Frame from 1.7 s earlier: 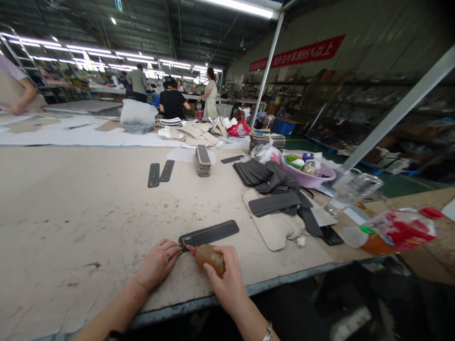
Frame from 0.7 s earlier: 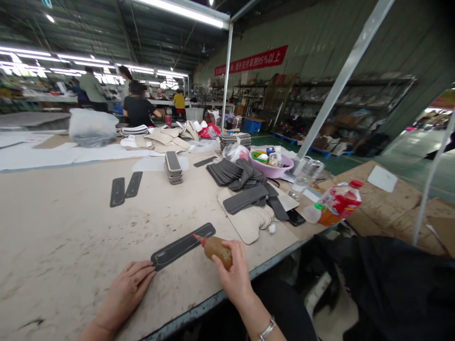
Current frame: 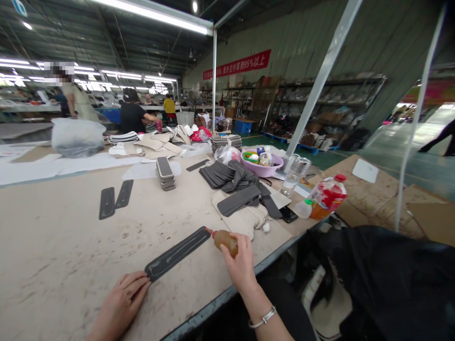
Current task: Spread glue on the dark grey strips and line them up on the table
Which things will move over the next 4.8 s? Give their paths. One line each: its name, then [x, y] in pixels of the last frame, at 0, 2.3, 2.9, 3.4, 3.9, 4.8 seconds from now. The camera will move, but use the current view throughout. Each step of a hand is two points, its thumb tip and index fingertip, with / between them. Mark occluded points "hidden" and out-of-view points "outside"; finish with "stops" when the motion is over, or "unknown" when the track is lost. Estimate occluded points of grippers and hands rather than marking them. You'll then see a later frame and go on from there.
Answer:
amber glue bottle with red nozzle: [225, 242] [217, 235] [239, 231] [248, 231] [208, 262] [166, 286]
dark grey rounded strip: [178, 253] [143, 188] [142, 193] stops
dark grey rounded strip: [239, 200] [239, 200] [239, 197] [234, 198] [172, 259] [170, 260]
left hand: [148, 287]/[150, 283] [148, 197]/[145, 203] [226, 206]/[225, 206] [212, 205]/[210, 210] [139, 296]/[143, 290] [134, 298]/[142, 294]
right hand: [226, 246]/[229, 237] [229, 232]/[229, 232] [252, 231]/[249, 230] [261, 230]/[258, 229] [213, 260]/[218, 250] [171, 293]/[171, 276]

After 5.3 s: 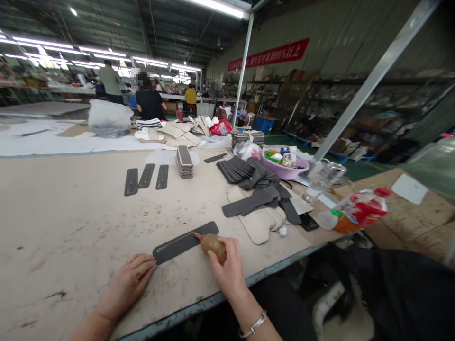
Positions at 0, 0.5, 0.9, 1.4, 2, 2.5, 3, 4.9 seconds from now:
amber glue bottle with red nozzle: [213, 247] [225, 241] [185, 263] [184, 272] [234, 247] [210, 251] [232, 238] hidden
dark grey rounded strip: [186, 242] [184, 243] [185, 243] [187, 242] [186, 242] [184, 242] [184, 241] [106, 194]
left hand: [154, 268]/[157, 266] [153, 268]/[157, 266] [153, 269]/[159, 267] [153, 269]/[159, 267] [154, 268]/[157, 266] [155, 268]/[159, 264] [154, 267]/[158, 264] [106, 201]/[105, 206]
right hand: [215, 252]/[217, 242] [226, 244]/[229, 235] [189, 268]/[192, 256] [190, 279]/[190, 265] [234, 250]/[237, 241] [214, 258]/[214, 246] [234, 240]/[237, 232] unknown

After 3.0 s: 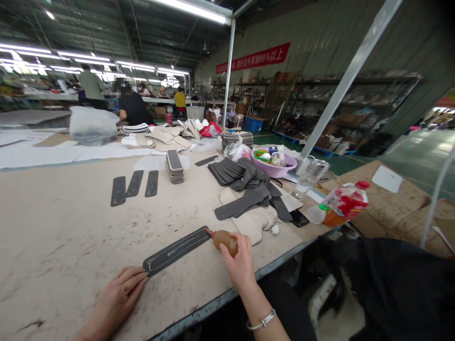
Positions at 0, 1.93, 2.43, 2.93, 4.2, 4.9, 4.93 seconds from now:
amber glue bottle with red nozzle: [225, 242] hidden [215, 240] [240, 234] [250, 236] [197, 269] [197, 269]
dark grey rounded strip: [177, 250] [92, 207] hidden hidden [98, 197] stops
dark grey rounded strip: [237, 206] [237, 206] [237, 206] [239, 202] hidden [180, 262] [179, 262]
left hand: [145, 282]/[149, 278] [91, 214]/[90, 219] unknown

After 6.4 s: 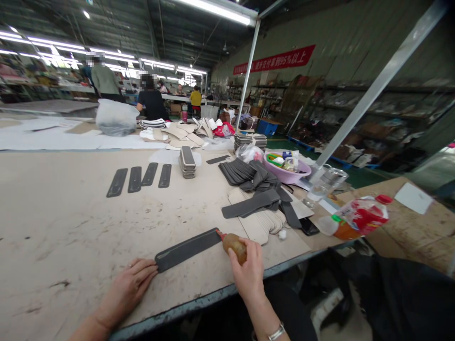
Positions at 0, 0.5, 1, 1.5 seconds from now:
amber glue bottle with red nozzle: [234, 247] [189, 269] [204, 270] [237, 251]
right hand: [234, 249]/[239, 241] [192, 277]/[196, 261] [207, 275]/[209, 261] [237, 254]/[242, 246]

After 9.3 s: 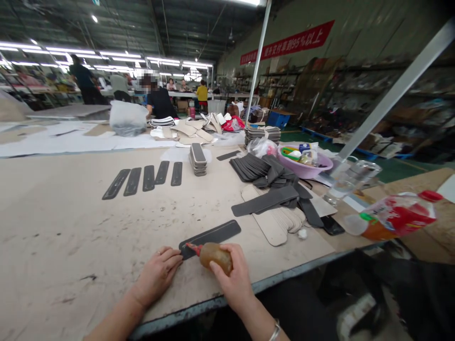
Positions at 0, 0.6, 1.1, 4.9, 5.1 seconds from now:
amber glue bottle with red nozzle: [214, 257] [231, 259] [247, 248] [265, 238] [257, 243]
dark grey rounded strip: [210, 238] [212, 237] [212, 237] hidden [100, 186]
dark grey rounded strip: [259, 202] [259, 202] [259, 202] [248, 204] [221, 233]
left hand: [180, 261]/[185, 260] [181, 260]/[185, 259] [181, 260]/[186, 256] [224, 213]/[222, 217] [191, 249]/[191, 248]
right hand: [218, 263]/[221, 250] [234, 264]/[236, 253] [248, 253]/[252, 243] [280, 240]/[277, 235] [268, 243]/[268, 238]

